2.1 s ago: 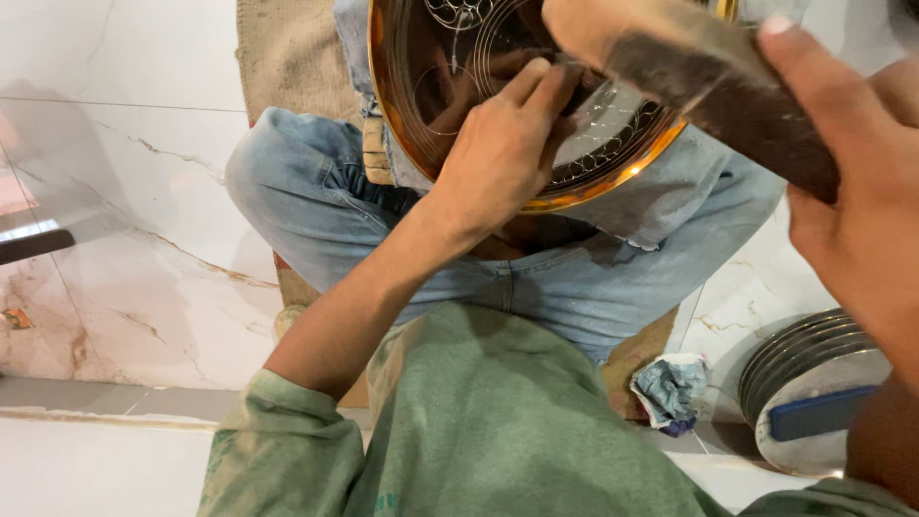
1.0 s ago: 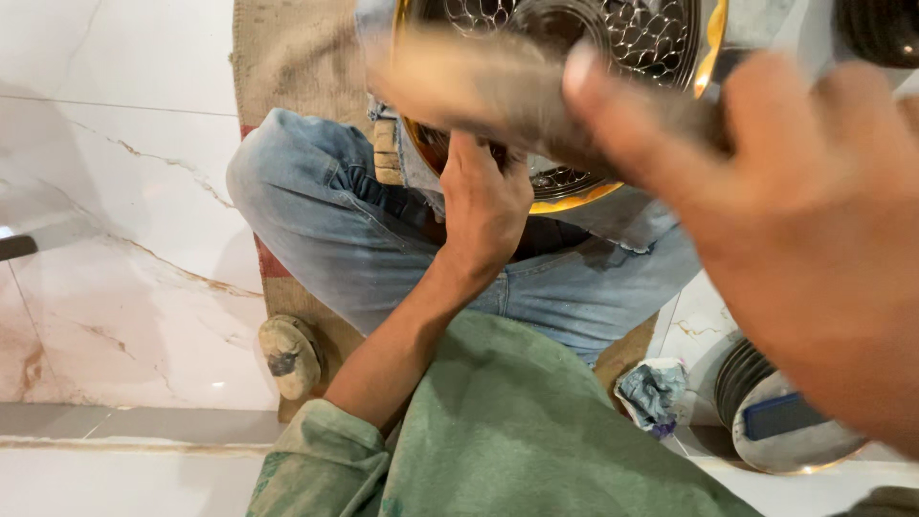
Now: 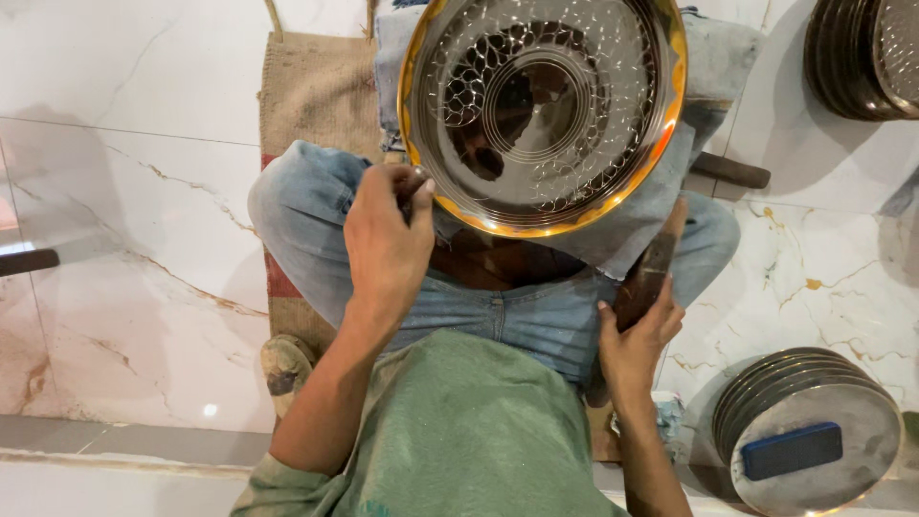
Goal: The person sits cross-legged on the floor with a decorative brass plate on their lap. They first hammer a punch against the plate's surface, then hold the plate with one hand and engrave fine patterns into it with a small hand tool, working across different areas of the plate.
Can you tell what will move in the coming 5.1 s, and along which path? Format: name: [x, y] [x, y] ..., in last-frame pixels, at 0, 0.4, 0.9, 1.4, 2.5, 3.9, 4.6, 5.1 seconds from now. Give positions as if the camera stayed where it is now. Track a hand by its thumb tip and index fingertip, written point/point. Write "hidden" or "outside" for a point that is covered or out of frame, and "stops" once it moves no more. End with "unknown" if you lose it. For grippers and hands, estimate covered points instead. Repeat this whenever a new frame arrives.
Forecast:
flat wooden mallet stick: [642, 294] [624, 311] stops
small engraving chisel with brass collar: [409, 187] [588, 269] [736, 240] [762, 201] [731, 190] [729, 175] [745, 165] [708, 210]
left hand: [427, 182]/[410, 172] [547, 289]/[572, 244] [441, 90]/[414, 44] [444, 57]/[431, 36] [436, 67]/[436, 45] [435, 51]/[429, 48] [434, 51]/[428, 46] [430, 72]/[432, 38]
right hand: [599, 298]/[675, 261] [579, 315]/[617, 275] [688, 222]/[734, 225] [709, 172]/[737, 176] [689, 151]/[697, 178] [667, 170]/[695, 186] [695, 164]/[739, 156] [665, 180]/[681, 195]

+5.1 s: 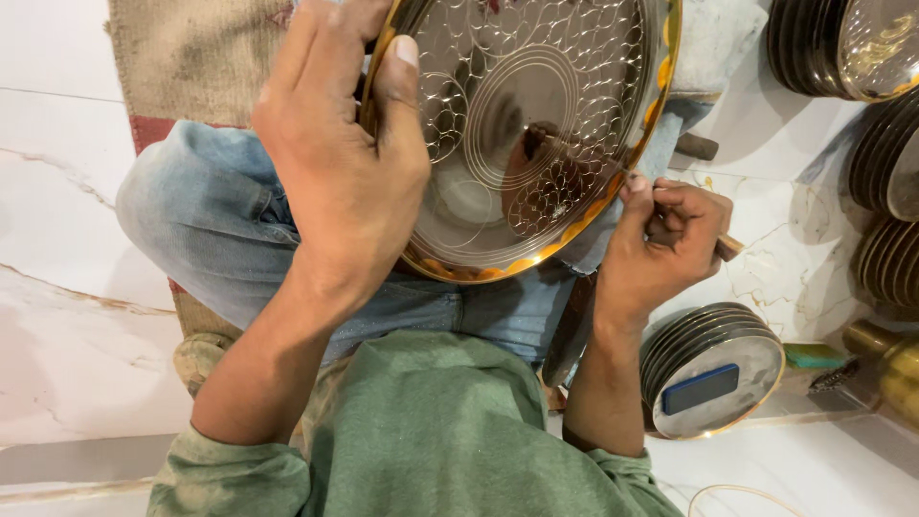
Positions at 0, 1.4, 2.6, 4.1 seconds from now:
engraved brass plate with gold rim: [523, 112] [525, 102] [529, 88] [515, 83]
small engraving chisel with brass collar: [682, 215] [687, 202] [712, 214] [690, 175]
left hand: [387, 63]/[393, 19] [391, 56]/[388, 11] [381, 55]/[368, 24] [402, 69]/outside
right hand: [640, 178]/[656, 197] [632, 168]/[656, 210] [668, 187]/[707, 206] [655, 139]/[670, 178]

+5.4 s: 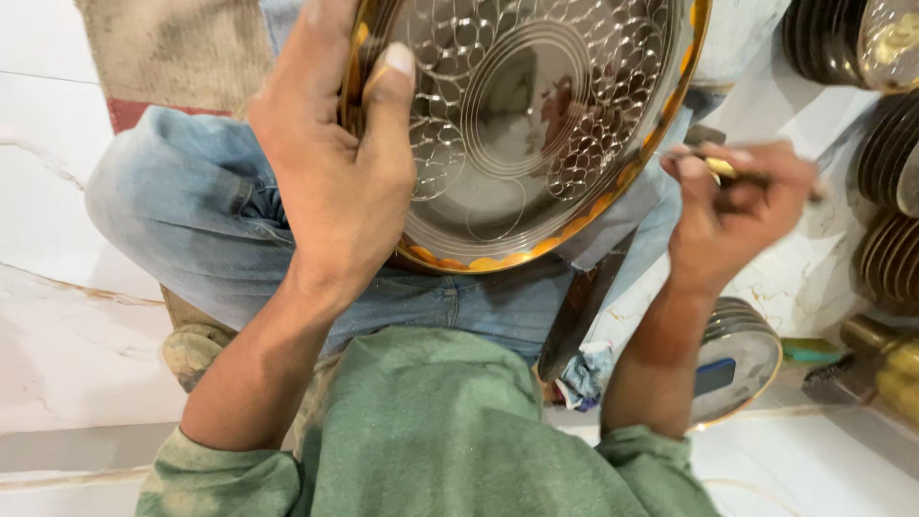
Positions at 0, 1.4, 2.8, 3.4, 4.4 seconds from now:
small engraving chisel with brass collar: [744, 175] [709, 184] [711, 201] [703, 205] [703, 207]
left hand: [386, 71]/outside [380, 116]/[366, 32] [372, 123]/[338, 31] [374, 122]/[337, 43] [368, 130]/[340, 46]
right hand: [692, 156]/[738, 164] [652, 159]/[680, 202] [663, 168]/[683, 194] [655, 167]/[668, 215] [641, 187]/[666, 222]

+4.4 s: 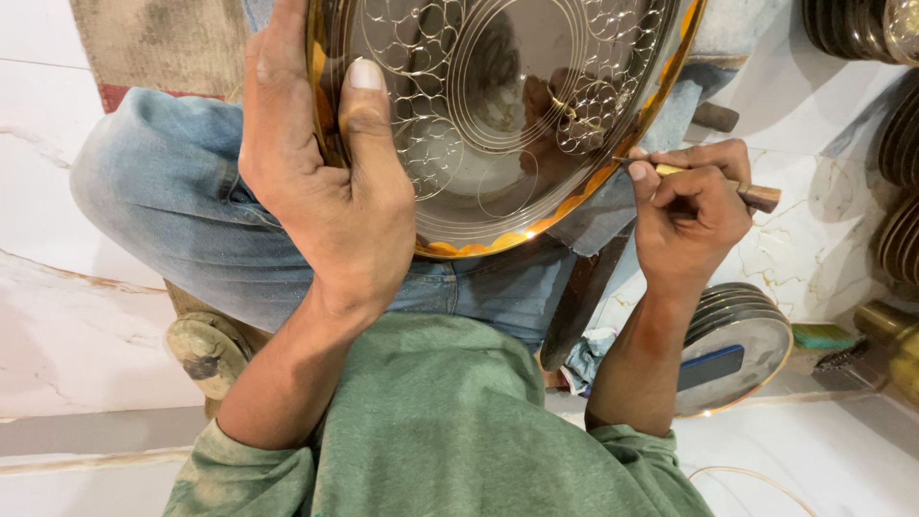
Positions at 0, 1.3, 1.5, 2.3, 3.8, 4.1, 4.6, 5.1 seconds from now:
engraved brass plate with gold rim: [505, 72] [511, 75] [493, 89] [509, 15] [506, 43] [502, 46] [516, 65] [514, 69]
small engraving chisel with brass collar: [696, 180] [717, 183] [710, 179] [728, 128] [728, 122] [754, 135] [700, 159] [696, 158]
left hand: [349, 101]/[312, 11] [377, 17]/outside [356, 63]/outside outside [349, 22]/outside [335, 43]/outside [355, 70]/outside [360, 77]/outside
right hand: [634, 161]/[659, 196] [677, 149]/[696, 167] [666, 144]/[685, 166] [685, 86]/[697, 119] [657, 122]/[693, 146] [700, 107]/[745, 118] [655, 126]/[675, 151] [644, 123]/[663, 170]

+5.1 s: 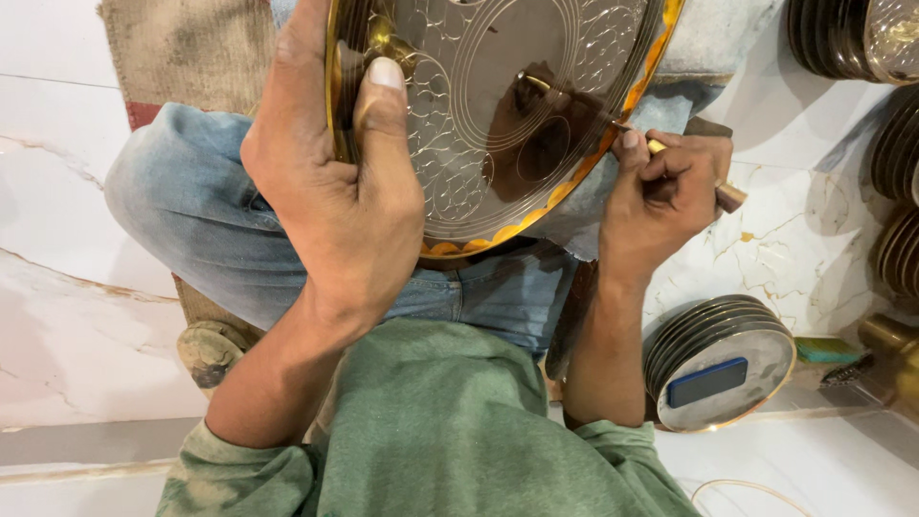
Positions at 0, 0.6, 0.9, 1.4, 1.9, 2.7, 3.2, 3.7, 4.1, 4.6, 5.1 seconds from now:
small engraving chisel with brass collar: [678, 161] [679, 159] [680, 161] [727, 174] [710, 145] [700, 147] [696, 144] [697, 145] [698, 147] [703, 147] [678, 179]
left hand: [378, 81]/[335, 1] [371, 88]/[342, 10] [366, 96]/[342, 23] [365, 118]/[296, 52] [416, 72]/[413, 3] [380, 77]/outside [384, 73]/outside [376, 83]/[374, 11] [380, 82]/[374, 8] [382, 79]/[372, 6] [382, 82]/outside
right hand: [630, 130]/[648, 172] [618, 143]/[643, 169] [617, 150]/[645, 169] [679, 141]/[710, 160] [667, 116]/[694, 136] [656, 108]/[671, 147] [645, 111]/[666, 153] [637, 123]/[665, 161] [637, 131]/[667, 160] [640, 132]/[675, 150] [635, 146]/[663, 163]

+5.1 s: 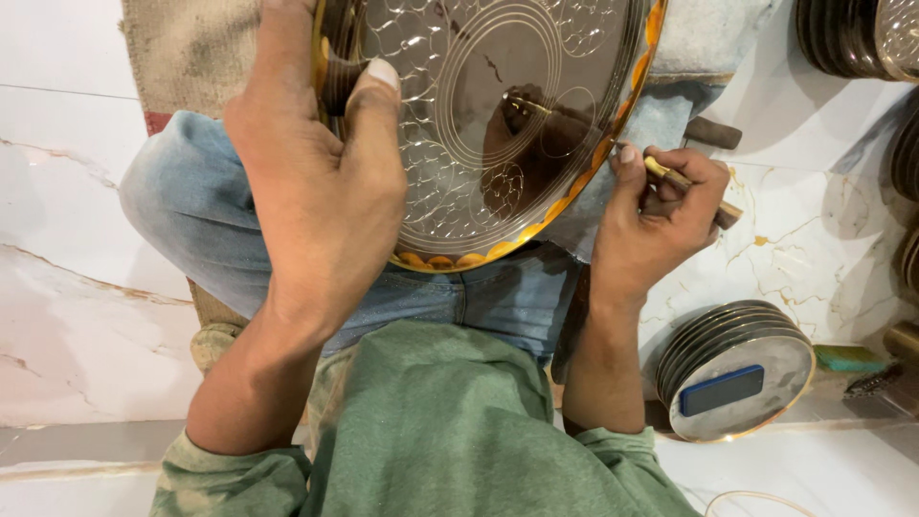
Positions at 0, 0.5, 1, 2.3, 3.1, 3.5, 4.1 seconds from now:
engraved brass plate with gold rim: [492, 86] [488, 84] [488, 85] [488, 92] [474, 56] [452, 25] [445, 57]
small engraving chisel with brass collar: [675, 180] [665, 175] [667, 167] [675, 164] [664, 178] [676, 126] [656, 145]
left hand: [369, 86]/outside [368, 85]/[348, 3] [366, 87]/outside [356, 91]/[346, 23] [344, 93]/[285, 15] [325, 86]/[246, 25] [326, 114]/[260, 55]
right hand: [631, 147]/[659, 163] [625, 140]/[644, 178] [620, 134]/[641, 178] [612, 165]/[646, 183] [620, 144]/[638, 165] [630, 96]/[648, 122] [615, 113]/[630, 148]

